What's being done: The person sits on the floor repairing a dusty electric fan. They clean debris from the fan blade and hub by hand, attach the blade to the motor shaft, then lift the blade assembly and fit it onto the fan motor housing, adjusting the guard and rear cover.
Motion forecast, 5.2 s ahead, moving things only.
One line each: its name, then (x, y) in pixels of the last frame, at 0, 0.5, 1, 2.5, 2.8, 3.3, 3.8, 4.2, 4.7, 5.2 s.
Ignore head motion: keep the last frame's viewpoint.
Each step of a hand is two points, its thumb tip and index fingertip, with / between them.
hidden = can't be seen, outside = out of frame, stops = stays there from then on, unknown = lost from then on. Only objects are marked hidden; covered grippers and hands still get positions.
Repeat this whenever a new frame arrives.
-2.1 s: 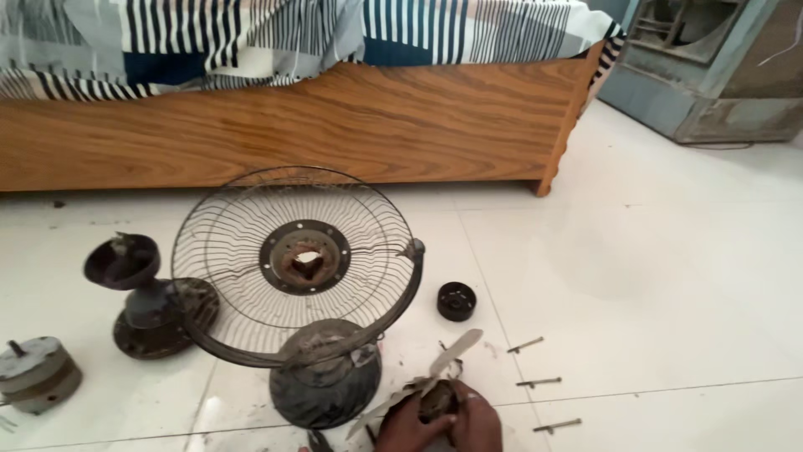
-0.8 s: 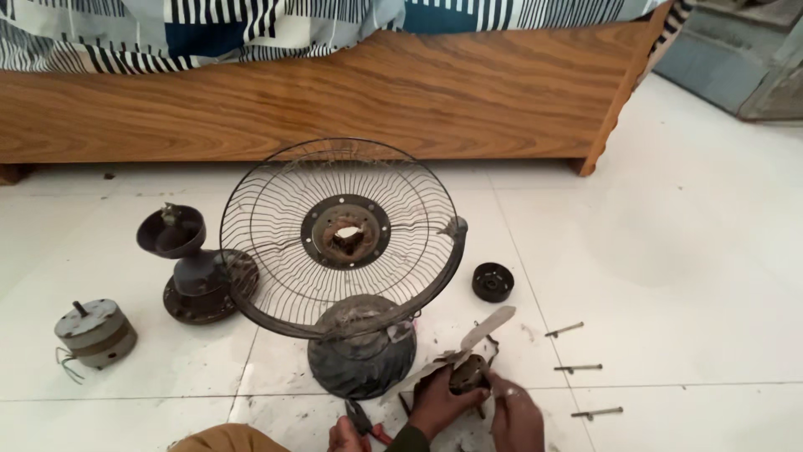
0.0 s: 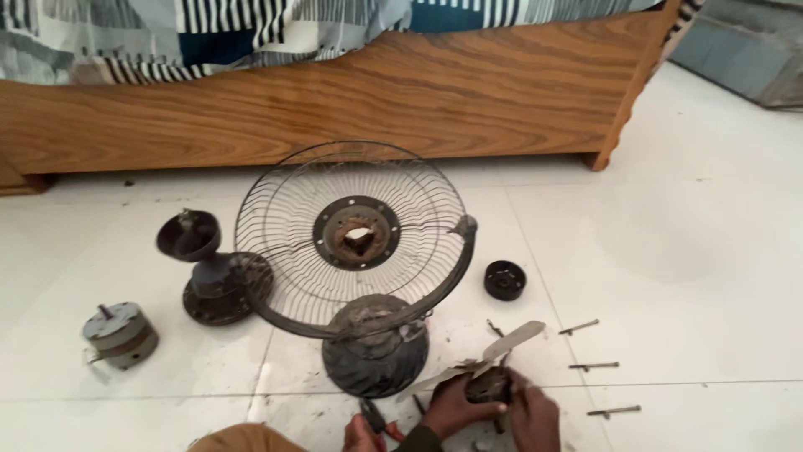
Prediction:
left hand: (505, 406)/(492, 378) (486, 364)/(480, 360) (505, 368)/(505, 357) (510, 403)/(501, 386) (508, 405)/(500, 386) (508, 401)/(498, 381) (511, 403)/(502, 381) (511, 405)/(498, 376) (512, 406)/(500, 379) (513, 403)/(505, 384)
right hand: (514, 381)/(505, 359) (509, 390)/(503, 369) (526, 407)/(522, 387) (527, 417)/(520, 388) (529, 412)/(520, 385) (527, 402)/(519, 376) (529, 399)/(520, 377) (527, 401)/(518, 374) (527, 404)/(520, 381) (529, 409)/(521, 383)

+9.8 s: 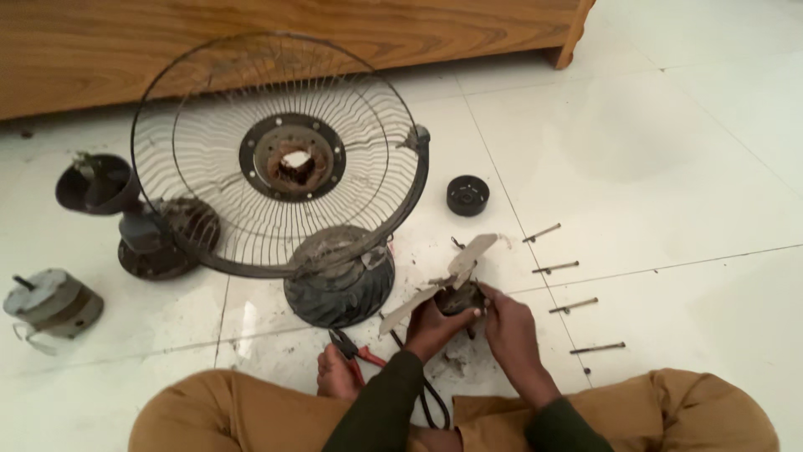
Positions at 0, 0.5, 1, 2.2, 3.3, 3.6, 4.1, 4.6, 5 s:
fan blade assembly with dark hub: (458, 294) (455, 294) (462, 300) (471, 312) (459, 301) stops
left hand: (477, 313)/(460, 290) (477, 312)/(460, 290) (463, 295)/(458, 294) (460, 303)/(460, 296) (482, 320)/(472, 302) (482, 319)/(471, 301) (478, 316)/(474, 301) (479, 317)/(469, 301) (479, 317)/(470, 295)
right hand: (489, 300)/(480, 278) (490, 311)/(478, 287) (498, 308)/(495, 295) (505, 301)/(501, 288) (499, 316)/(491, 293) (495, 316)/(490, 292) (500, 314)/(488, 290) (496, 317)/(486, 292) (499, 320)/(490, 290)

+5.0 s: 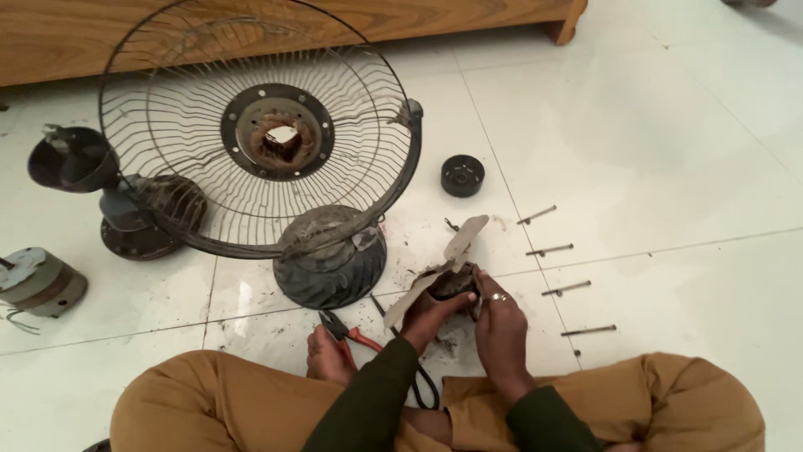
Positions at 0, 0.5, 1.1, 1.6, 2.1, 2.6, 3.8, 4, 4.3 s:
left hand: (472, 298)/(465, 276) (471, 296)/(463, 271) (465, 299)/(463, 279) (454, 279)/(417, 264) (463, 290)/(458, 280) stops

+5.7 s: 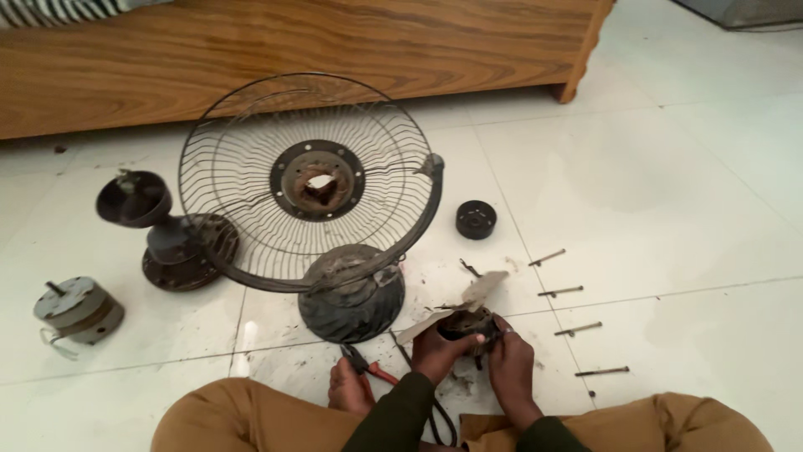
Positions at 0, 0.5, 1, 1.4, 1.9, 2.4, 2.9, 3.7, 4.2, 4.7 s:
right hand: (500, 337)/(496, 313) (498, 335)/(489, 309) (496, 330)/(485, 304) (497, 332)/(490, 305) (497, 334)/(495, 310) (497, 337)/(492, 309) (497, 335)/(492, 308) (502, 338)/(494, 313) (495, 337)/(483, 306) (493, 334)/(481, 307)

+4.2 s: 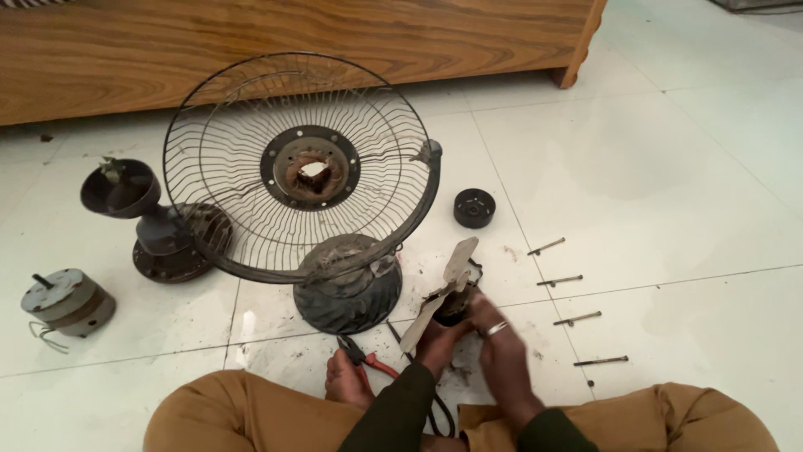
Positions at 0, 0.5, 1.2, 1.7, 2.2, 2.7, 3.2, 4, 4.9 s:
left hand: (478, 320)/(462, 297) (477, 318)/(463, 295) (477, 321)/(437, 297) (474, 323)/(459, 297) (467, 319)/(457, 294) (462, 312)/(462, 298) (454, 306)/(450, 290) (453, 303)/(450, 291) (459, 314)/(455, 297)
right hand: (493, 327)/(482, 296) (491, 323)/(480, 297) (492, 320)/(489, 296) (492, 323)/(485, 294) (489, 325)/(482, 293) (487, 324)/(472, 295) (484, 330)/(464, 301) (477, 319)/(465, 309) (492, 318)/(483, 297)

